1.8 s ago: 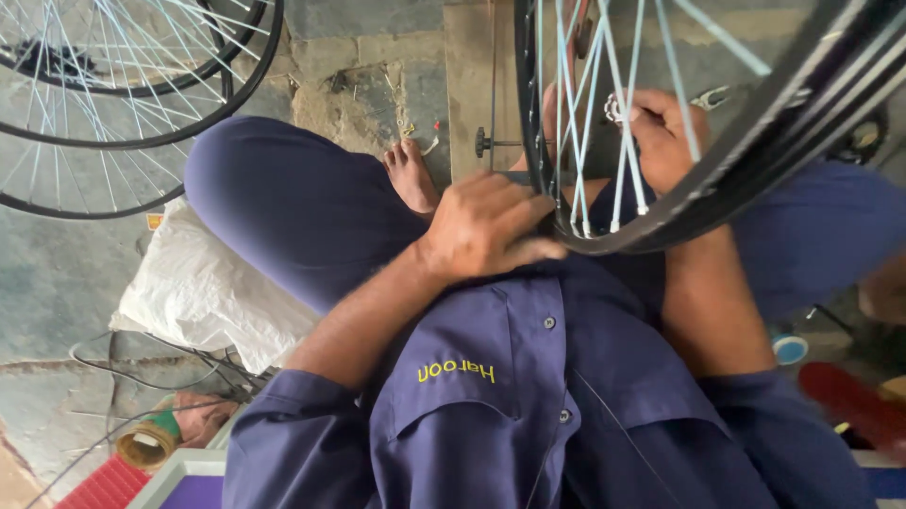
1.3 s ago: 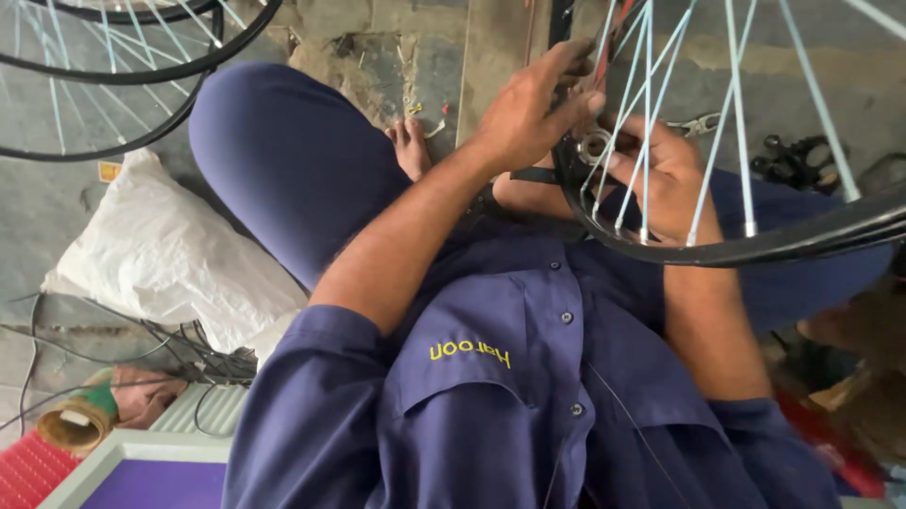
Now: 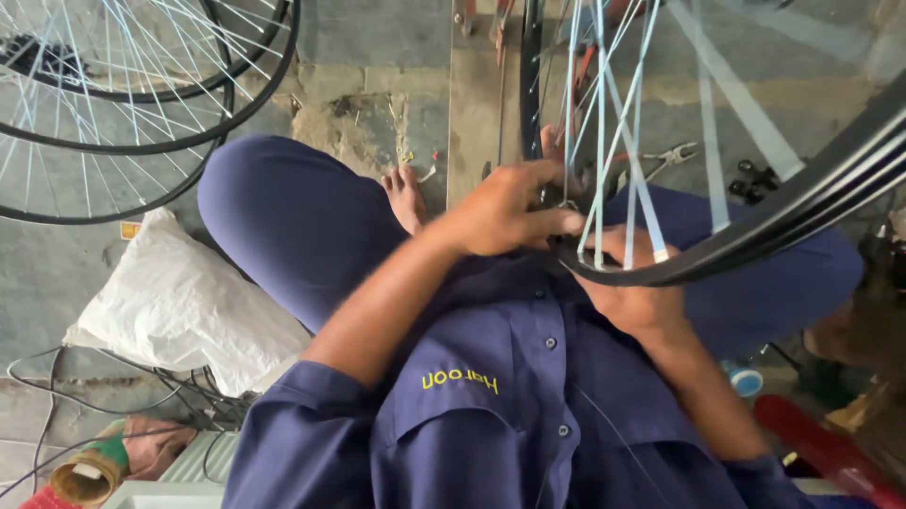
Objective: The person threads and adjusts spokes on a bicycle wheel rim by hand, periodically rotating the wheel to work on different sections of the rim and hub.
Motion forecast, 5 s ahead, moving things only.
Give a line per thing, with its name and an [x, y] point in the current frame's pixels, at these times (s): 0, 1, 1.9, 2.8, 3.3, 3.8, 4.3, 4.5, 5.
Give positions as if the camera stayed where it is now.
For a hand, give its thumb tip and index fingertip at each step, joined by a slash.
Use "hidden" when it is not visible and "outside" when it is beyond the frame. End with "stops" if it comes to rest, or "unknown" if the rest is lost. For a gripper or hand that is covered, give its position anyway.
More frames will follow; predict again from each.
black bicycle wheel with silver spokes: [701, 120] [668, 150] [680, 146] [688, 164] [688, 162] [688, 161] [679, 164] [671, 159] [680, 161]
small round metal spoke wrench: [566, 209] [558, 201] [554, 200] [572, 194] [579, 189] [590, 180] [567, 190] [582, 196] [576, 185]
left hand: [562, 228]/[565, 198] [567, 222]/[559, 174] [560, 205]/[551, 167] [577, 178]/[556, 108] [579, 179]/[556, 112] [566, 150]/[560, 119] [574, 170]/[537, 96] [579, 178]/[547, 102] [571, 173]/[538, 98]
right hand: [566, 258]/[589, 245] [583, 257]/[605, 259] [561, 213]/[569, 176] [562, 182]/[562, 171] [549, 184]/[552, 168] [594, 173]/[599, 161] [565, 186]/[555, 172] [585, 208]/[569, 191] [543, 197]/[542, 167]

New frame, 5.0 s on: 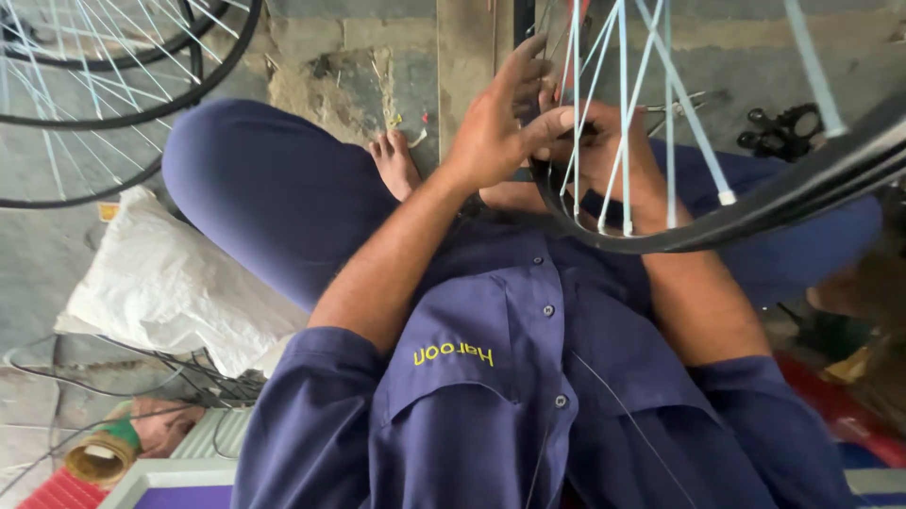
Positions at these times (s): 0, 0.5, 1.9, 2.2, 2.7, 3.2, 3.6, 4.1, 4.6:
black bicycle wheel with silver spokes: [701, 99] [716, 96] [694, 98] [701, 87] [712, 87] [710, 78] [710, 72] [708, 79] [698, 79]
small round metal spoke wrench: [580, 133] [603, 89] [638, 98] [602, 125] [563, 129] [550, 124] [551, 136] [587, 131] [563, 129]
left hand: [575, 119]/[536, 30] [608, 255]/[606, 222] [546, 220]/[555, 189] [550, 116]/[538, 75] [556, 93]/[560, 63] [553, 135]/[549, 72] [560, 139]/[550, 85] [553, 86]/[548, 69] [552, 103]/[553, 85]
right hand: [544, 148]/[542, 114] [601, 104]/[609, 84] [638, 104]/[643, 86] [606, 114]/[598, 100] [555, 164]/[566, 108] [572, 154]/[560, 118] [565, 180]/[578, 132] [598, 143]/[610, 111] [553, 154]/[561, 118]

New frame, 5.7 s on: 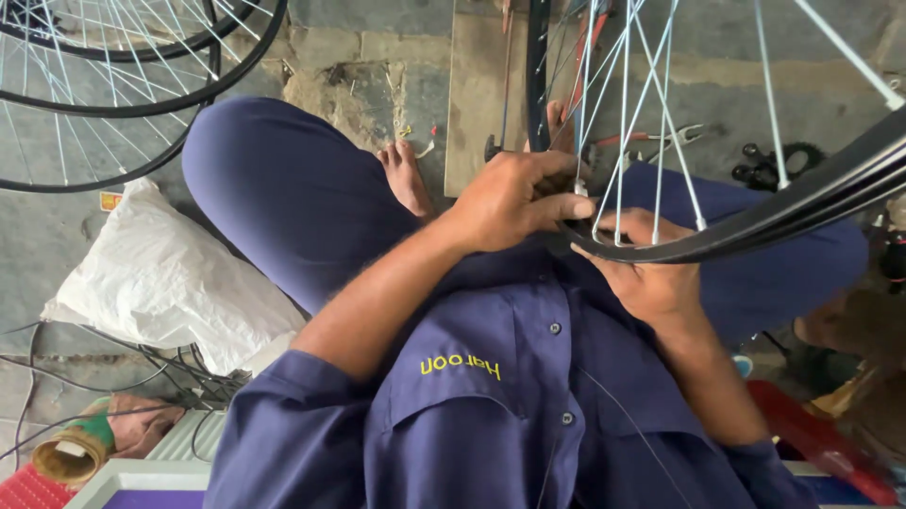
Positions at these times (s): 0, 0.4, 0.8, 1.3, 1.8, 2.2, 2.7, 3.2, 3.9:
black bicycle wheel with silver spokes: [708, 106] [701, 114] [704, 111] [710, 86] [739, 123] [686, 132] [685, 141] [684, 140] [731, 123]
small round metal spoke wrench: [579, 188] [557, 159] [570, 168] [553, 154] [574, 126] [622, 129] [618, 125] [616, 123] [625, 119]
left hand: [579, 208]/[576, 170] [561, 176]/[567, 139] [573, 184]/[568, 142] [562, 154]/[555, 123] [649, 276]/[637, 219] [542, 219]/[555, 188] [545, 223]/[555, 193] [544, 222]/[555, 194] [655, 12]/[610, 2]
right hand: [575, 239]/[598, 223] [590, 241]/[605, 223] [592, 241]/[614, 224] [586, 190]/[591, 167] [574, 132]/[577, 119] [623, 128]/[624, 112] [621, 119]/[620, 108] [613, 128]/[616, 111] [628, 114]/[628, 101]

